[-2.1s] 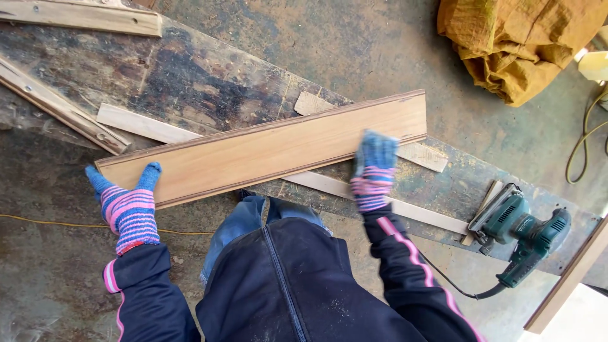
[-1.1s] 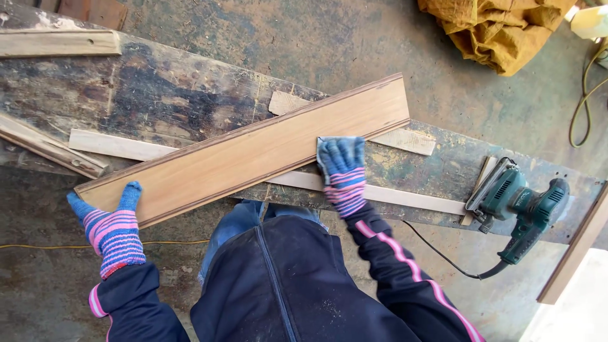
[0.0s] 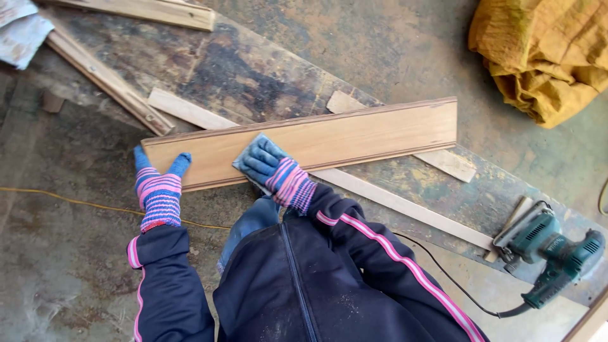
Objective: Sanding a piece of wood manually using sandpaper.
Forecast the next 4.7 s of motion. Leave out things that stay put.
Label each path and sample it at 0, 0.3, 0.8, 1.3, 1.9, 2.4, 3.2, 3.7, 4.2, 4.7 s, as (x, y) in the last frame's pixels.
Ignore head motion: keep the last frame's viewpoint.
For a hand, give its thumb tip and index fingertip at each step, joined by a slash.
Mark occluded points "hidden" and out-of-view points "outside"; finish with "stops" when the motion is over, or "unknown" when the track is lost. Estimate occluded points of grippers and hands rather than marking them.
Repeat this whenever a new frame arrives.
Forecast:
wide wooden board with grooved edges: (304, 143) (306, 143) (310, 140) (313, 139) (313, 142) (303, 143) (323, 142) (301, 145) stops
folded pale blue sandpaper: (257, 159) (374, 143) (191, 171) (255, 161) (264, 160) (459, 137) (170, 144) (333, 115) (481, 129) (402, 127)
left hand: (186, 161)/(131, 151) (155, 175)/(156, 172) (159, 169)/(167, 170) (166, 149)/(165, 159) (164, 149)/(163, 162) (153, 148)/(143, 161) (168, 175)/(170, 164) (161, 174)/(160, 163) stops
right hand: (272, 174)/(253, 155) (357, 162)/(350, 139) (207, 186)/(184, 178) (257, 180)/(241, 169) (265, 180)/(250, 174) (448, 156)/(438, 136) (178, 168)/(157, 152) (323, 135)/(316, 113) (458, 142)/(468, 119) (391, 141)/(392, 118)

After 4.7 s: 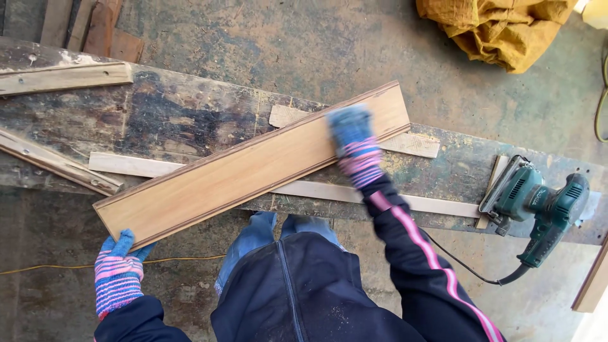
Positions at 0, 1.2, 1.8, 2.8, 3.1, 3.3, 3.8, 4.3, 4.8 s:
folded pale blue sandpaper: (348, 123) (379, 144) (311, 171) (131, 233) (250, 178) (320, 150) (422, 105) (62, 220) (97, 185)
left hand: (128, 231)/(127, 221) (124, 230)/(121, 221) (128, 230)/(126, 221) (129, 209)/(138, 226) (122, 209)/(130, 229) (114, 211)/(123, 235) (117, 217)/(122, 241) (158, 226)/(158, 216) (152, 230)/(153, 218)
right hand: (342, 140)/(335, 118) (355, 160)/(355, 138) (318, 185)/(302, 167) (185, 204)/(175, 196) (287, 164)/(275, 160) (341, 161)/(329, 147) (416, 122)/(411, 108) (156, 210)/(124, 202) (173, 195)/(151, 184)

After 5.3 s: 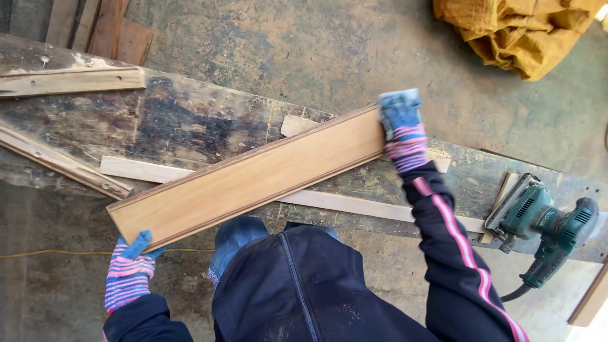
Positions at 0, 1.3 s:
wide wooden board with grooved edges: (266, 174) outside
folded pale blue sandpaper: (399, 105) outside
left hand: (145, 240)/(137, 222) outside
right hand: (388, 129)/(381, 103) (28, 203)/(30, 187)

